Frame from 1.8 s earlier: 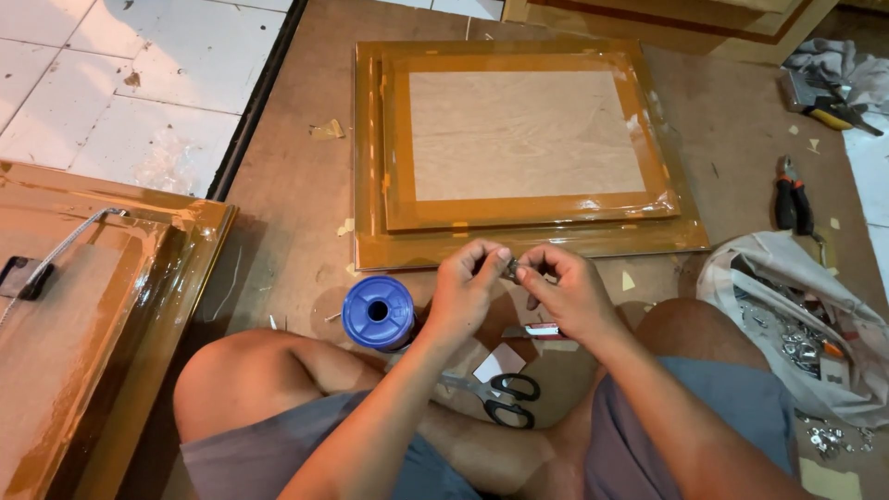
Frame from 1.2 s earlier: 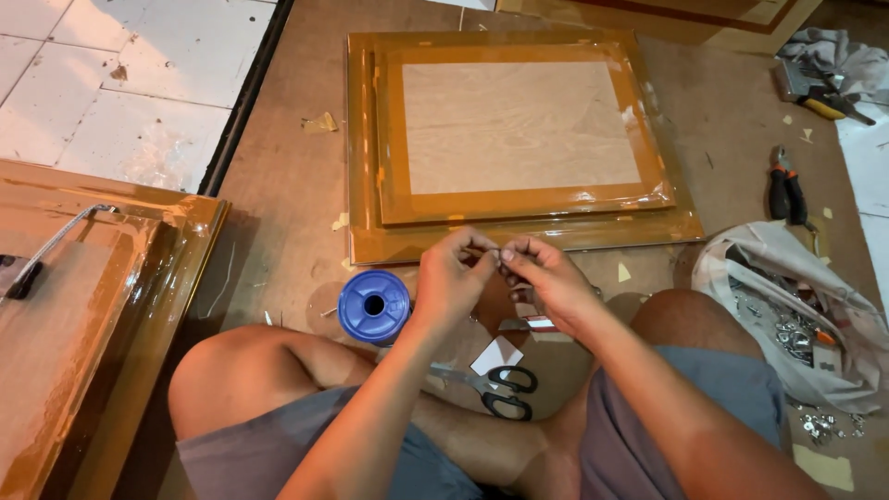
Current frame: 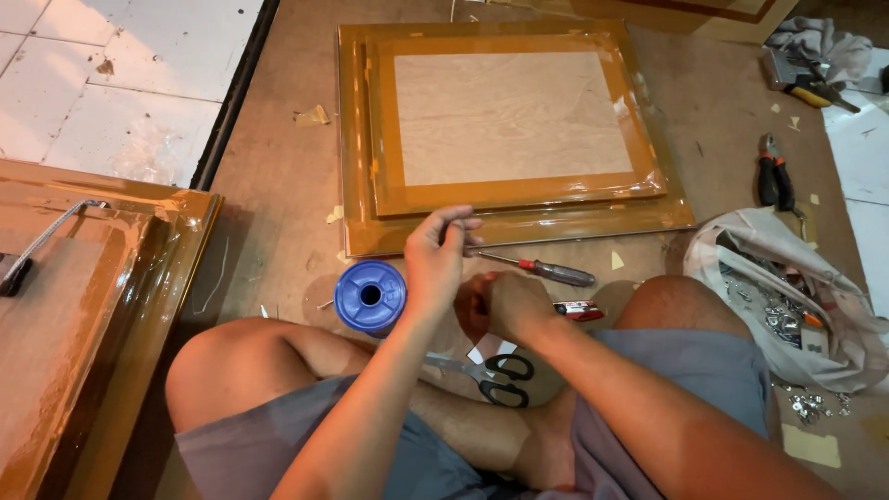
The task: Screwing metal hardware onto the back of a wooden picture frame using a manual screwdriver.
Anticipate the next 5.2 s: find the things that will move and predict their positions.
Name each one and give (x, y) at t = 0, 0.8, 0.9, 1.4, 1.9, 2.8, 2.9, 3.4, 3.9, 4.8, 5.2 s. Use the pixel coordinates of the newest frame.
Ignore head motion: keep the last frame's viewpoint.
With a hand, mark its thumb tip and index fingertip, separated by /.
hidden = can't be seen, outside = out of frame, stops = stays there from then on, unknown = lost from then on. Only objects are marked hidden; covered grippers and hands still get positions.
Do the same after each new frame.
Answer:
small metal ring hanger: hidden (504, 236) (511, 235) (511, 239) (509, 243) (494, 245) (490, 243) (500, 240) hidden hidden (467, 257)
left hand: (455, 223)/(470, 209) (498, 232)/(502, 222) (505, 242)/(509, 226) (504, 245)/(506, 237) (501, 248)/(505, 238) (486, 240)/(488, 240) (482, 238)/(483, 242) (501, 234)/(503, 239) (494, 236)/(491, 245) (453, 210)/(489, 222) (401, 211)/(462, 195)
right hand: (473, 316)/(479, 306) (519, 237)/(516, 227) (522, 232)/(518, 224) (519, 235)/(513, 209) (516, 240)/(515, 216) (498, 250)/(497, 246) (499, 249)/(496, 245) (505, 250)/(500, 248) (498, 241)/(500, 240) (503, 224)/(502, 226) (517, 215)/(510, 215)

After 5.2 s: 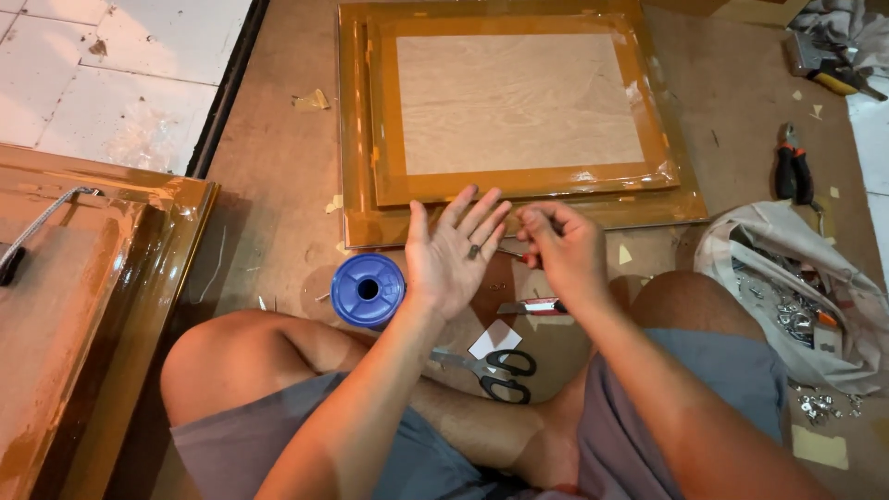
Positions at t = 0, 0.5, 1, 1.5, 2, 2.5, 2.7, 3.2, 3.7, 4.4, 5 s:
small metal ring hanger: (474, 251) (483, 246) (517, 216) (517, 218) (522, 214) (526, 217) (513, 221) (507, 222) (511, 224) (502, 251) (504, 234)
left hand: (407, 200)/(471, 187) (433, 191)/(471, 176) (446, 201)/(467, 223) (468, 200)/(492, 219) (495, 221)/(497, 212) (501, 228)/(500, 218) (498, 225)/(497, 215) (502, 226)/(497, 217) (505, 230)/(505, 216) (493, 265)/(496, 254) (495, 244)/(498, 230)
right hand: (528, 211)/(521, 210) (482, 260)/(487, 231) (524, 216)/(527, 204) (524, 216)/(527, 203) (528, 216)/(522, 197) (527, 216)/(528, 207) (521, 223)/(521, 208) (511, 230)/(513, 211) (516, 226)/(520, 216) (507, 259)/(507, 247) (502, 292)/(503, 284)

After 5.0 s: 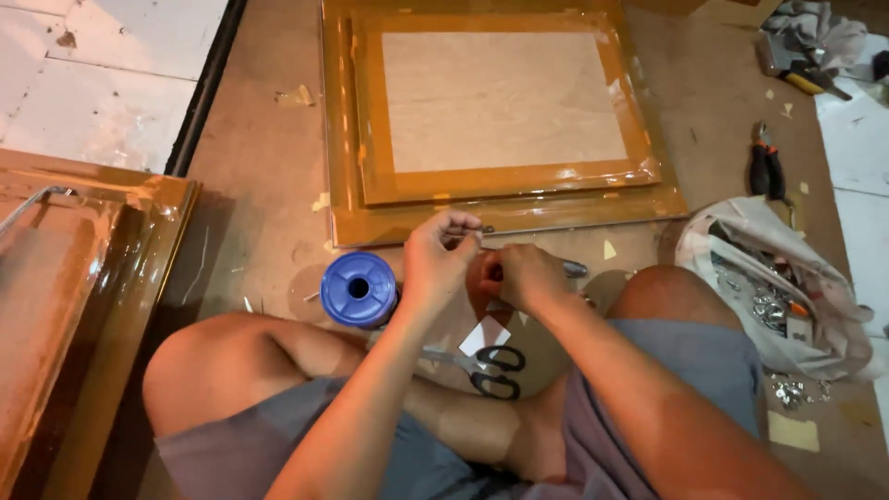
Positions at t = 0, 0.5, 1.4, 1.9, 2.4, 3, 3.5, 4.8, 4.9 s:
small metal ring hanger: (488, 229) (485, 210) (504, 226) (508, 224) (492, 219) (486, 211) (500, 221) (506, 237) (508, 240)
left hand: (479, 239)/(481, 225) (479, 219)/(478, 206) (493, 230)/(493, 219) (503, 231)/(503, 219) (487, 221)/(485, 209) (484, 218)/(481, 203) (492, 222)/(490, 209) (496, 241)/(484, 218) (497, 242)/(485, 220)
right hand: (489, 288)/(490, 280) (489, 279)/(497, 279) (511, 220)/(509, 235) (517, 221)/(503, 225) (508, 248)/(501, 232) (504, 287)/(511, 284) (512, 225)/(517, 221) (507, 238)/(505, 234) (510, 240)/(508, 237)

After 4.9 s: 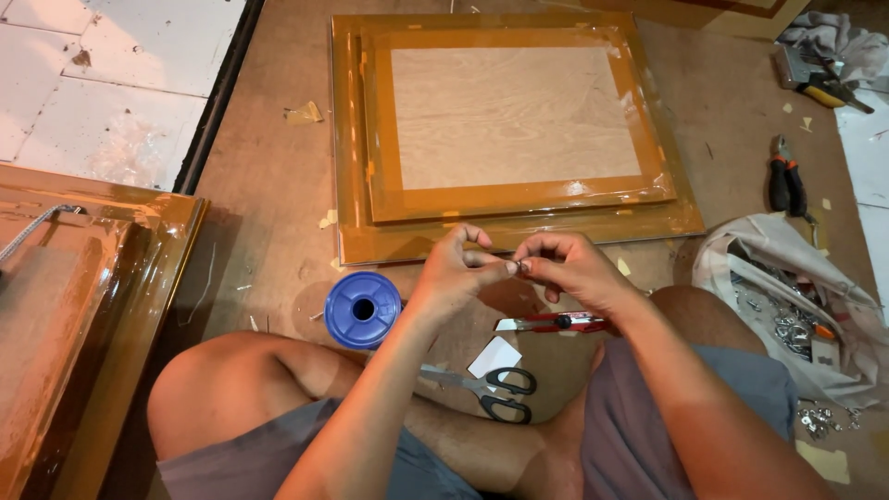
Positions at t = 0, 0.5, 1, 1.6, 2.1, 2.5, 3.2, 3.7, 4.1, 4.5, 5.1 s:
small metal ring hanger: (518, 267) (515, 261) (521, 255) (524, 261) (524, 262) (516, 264) (512, 255) (510, 250) (511, 241) (503, 240) (500, 244)
left hand: (506, 269)/(493, 246) (507, 262)/(491, 240) (510, 259)/(491, 237) (511, 263)/(485, 245) (513, 265)/(489, 243) (524, 267)/(492, 241) (501, 255)/(469, 229) (501, 250)/(479, 223) (510, 248)/(508, 235) (498, 238)/(502, 239) (497, 254)/(498, 241)
right hand: (520, 267)/(518, 264) (519, 262)/(520, 269) (529, 255)/(518, 249) (529, 261)/(524, 257) (526, 260)/(522, 265) (513, 269)/(522, 273) (516, 252)/(519, 259) (519, 252)/(519, 255) (516, 239)/(513, 246) (508, 244)/(510, 252) (507, 246)/(509, 242)

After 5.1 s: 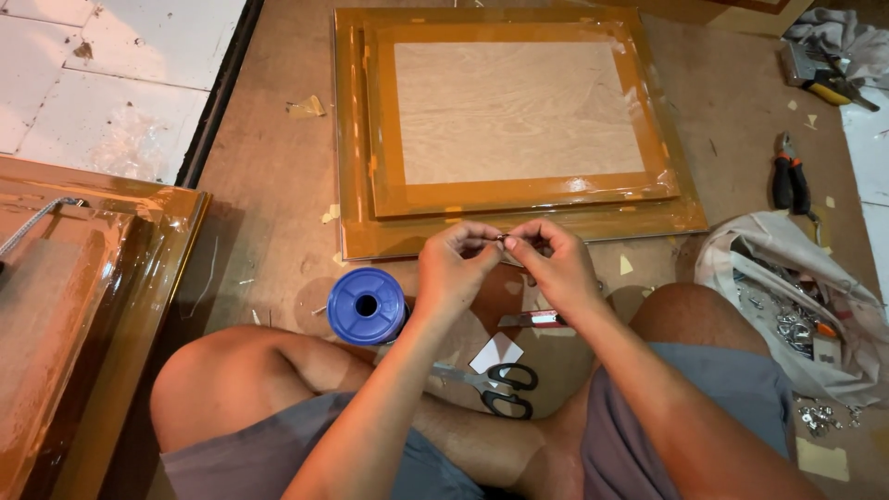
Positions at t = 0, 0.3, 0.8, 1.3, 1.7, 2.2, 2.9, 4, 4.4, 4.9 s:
small metal ring hanger: (501, 240) (505, 245) (503, 247) (728, 248) hidden hidden hidden hidden hidden hidden
left hand: (498, 250)/(499, 237) (499, 245)/(502, 237) (494, 251)/(493, 237) (720, 258)/(715, 244) (873, 323)/(886, 322) (784, 334)/(796, 336) (798, 325)/(813, 315) (798, 329)/(806, 331) (790, 317)/(797, 322) (819, 316)/(829, 315)
right hand: (508, 243)/(510, 239) (508, 239)/(509, 243) (511, 257)/(511, 247) (778, 253)/(763, 241) (834, 377)/(839, 365) (856, 359)/(868, 343) (876, 343)/(866, 332) (854, 346)/(851, 335) (854, 351)/(850, 338) (837, 341)/(841, 336)

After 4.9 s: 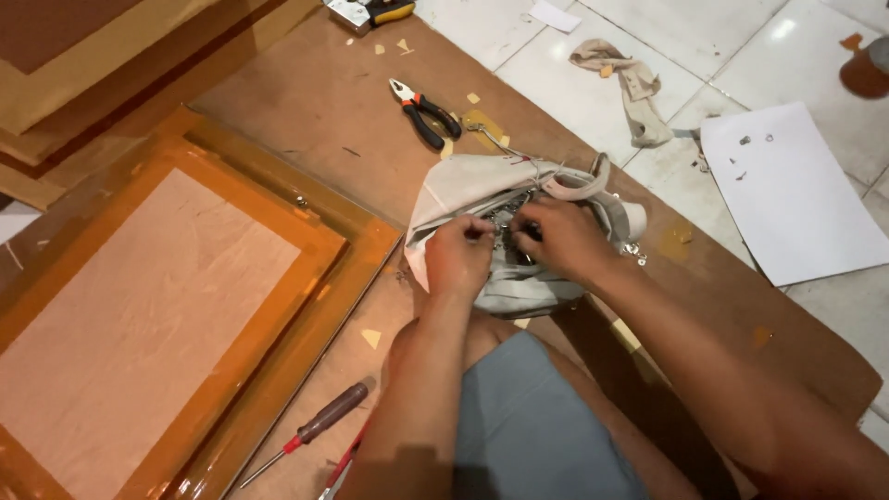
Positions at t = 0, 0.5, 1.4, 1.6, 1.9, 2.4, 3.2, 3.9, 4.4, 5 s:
small metal ring hanger: hidden hidden (186, 475) (181, 482) (182, 484) (181, 485) (174, 488) outside outside (161, 490)
left hand: (487, 241)/(493, 231) (334, 317)/(319, 297) (193, 480)/(182, 466) (189, 485)/(182, 468) (183, 492)/(179, 473) (186, 493)/(176, 476) outside outside outside outside
right hand: (519, 240)/(519, 232) (421, 278)/(416, 263) (183, 489)/(184, 462) (176, 494)/(178, 469) (177, 492)/(175, 474) (177, 495)/(175, 468) (187, 480)/(193, 461) (195, 461)/(199, 463) (190, 484)/(196, 472) (187, 456)/(194, 463)

